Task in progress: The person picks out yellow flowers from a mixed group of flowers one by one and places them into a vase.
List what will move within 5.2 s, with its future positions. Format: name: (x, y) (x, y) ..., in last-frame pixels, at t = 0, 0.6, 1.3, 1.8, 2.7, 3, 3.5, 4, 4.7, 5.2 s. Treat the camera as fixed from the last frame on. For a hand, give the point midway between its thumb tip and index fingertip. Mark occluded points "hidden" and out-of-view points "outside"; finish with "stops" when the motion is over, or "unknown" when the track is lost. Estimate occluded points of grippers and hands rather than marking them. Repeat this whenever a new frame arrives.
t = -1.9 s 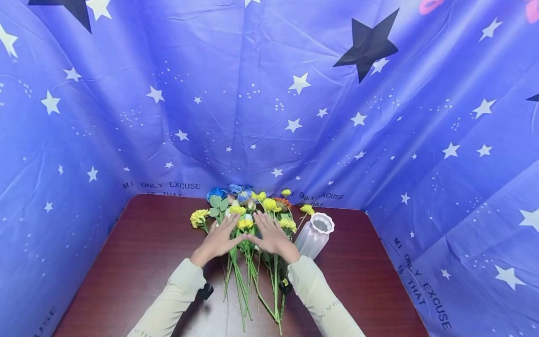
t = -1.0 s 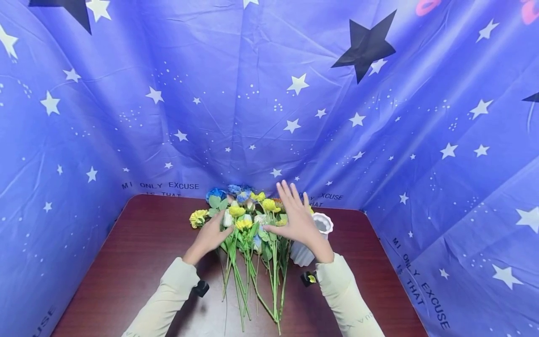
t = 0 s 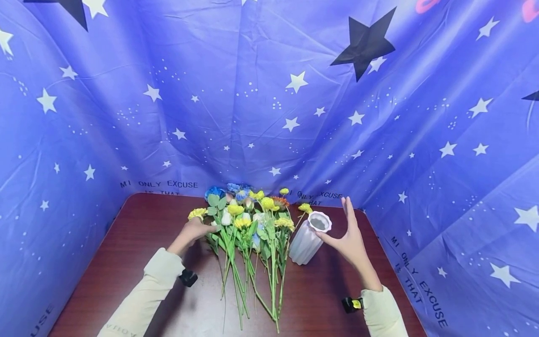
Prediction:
yellow carnation: (199, 215) (199, 215) (199, 215) (199, 215) (199, 215) (199, 215) (199, 215) (208, 227) (216, 215) (219, 202)
left hand: (216, 230) (218, 247) (221, 251) (220, 252) (223, 255) (224, 255) (228, 260) (229, 260) (230, 253) (232, 240)
right hand: (340, 215) (340, 222) (330, 237) stops

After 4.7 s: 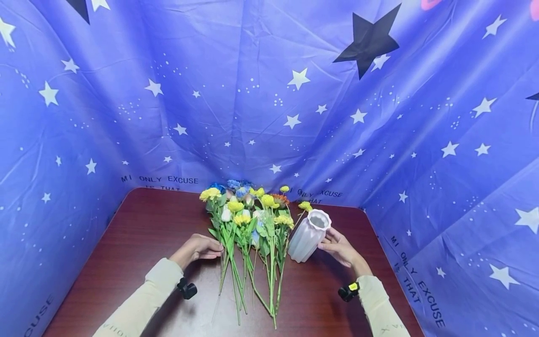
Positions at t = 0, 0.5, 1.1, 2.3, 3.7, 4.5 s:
yellow carnation: (214, 212) (217, 198) (236, 179) (268, 142) (270, 139) (300, 145)
left hand: (229, 249) (231, 237) (243, 217) (284, 183) (301, 174) (313, 191)

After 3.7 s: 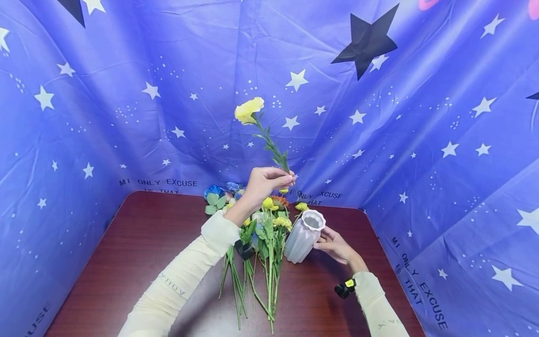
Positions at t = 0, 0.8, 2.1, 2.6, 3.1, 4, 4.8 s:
yellow carnation: (269, 140) (299, 146) (322, 166) (330, 173) (334, 180) (335, 183) (342, 192)
left hand: (300, 176) (313, 193) (325, 207) (330, 212) (327, 218) (329, 220) (329, 223)

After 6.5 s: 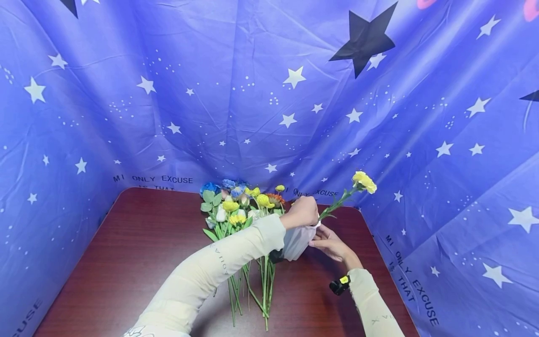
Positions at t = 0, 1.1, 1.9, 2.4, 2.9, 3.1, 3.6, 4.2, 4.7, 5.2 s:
yellow carnation: (344, 198) (336, 195) (333, 192) stops
left hand: (319, 219) (318, 218) (319, 211) (309, 203) (290, 200) (282, 202) (266, 213) (250, 238) (246, 252) (246, 257)

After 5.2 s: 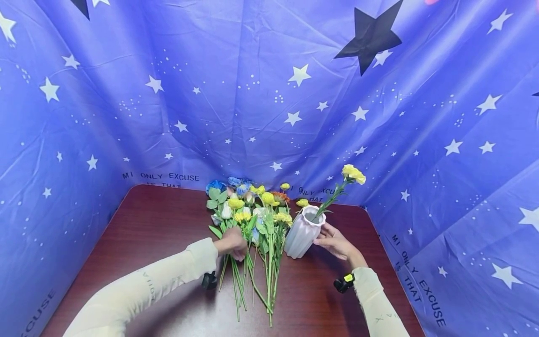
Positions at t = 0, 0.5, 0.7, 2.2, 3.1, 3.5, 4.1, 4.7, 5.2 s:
yellow daisy: (243, 223) (243, 223) (243, 223) (245, 223) (255, 217) (261, 211) (266, 203) (274, 196) (281, 193)
left hand: (251, 254) (253, 256) (253, 256) (252, 255) (254, 246) (257, 237) (262, 227) (268, 220) (276, 218)

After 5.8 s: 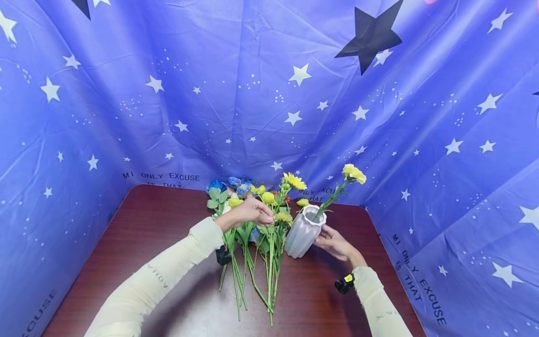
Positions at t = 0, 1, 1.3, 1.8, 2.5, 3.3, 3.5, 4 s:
yellow daisy: (285, 195) (298, 185) (305, 181) (314, 174) (319, 169) (325, 169) (327, 168) (329, 171)
left hand: (280, 220) (297, 213) (304, 211) (315, 203) (320, 198) (323, 193) (326, 193) (329, 193)

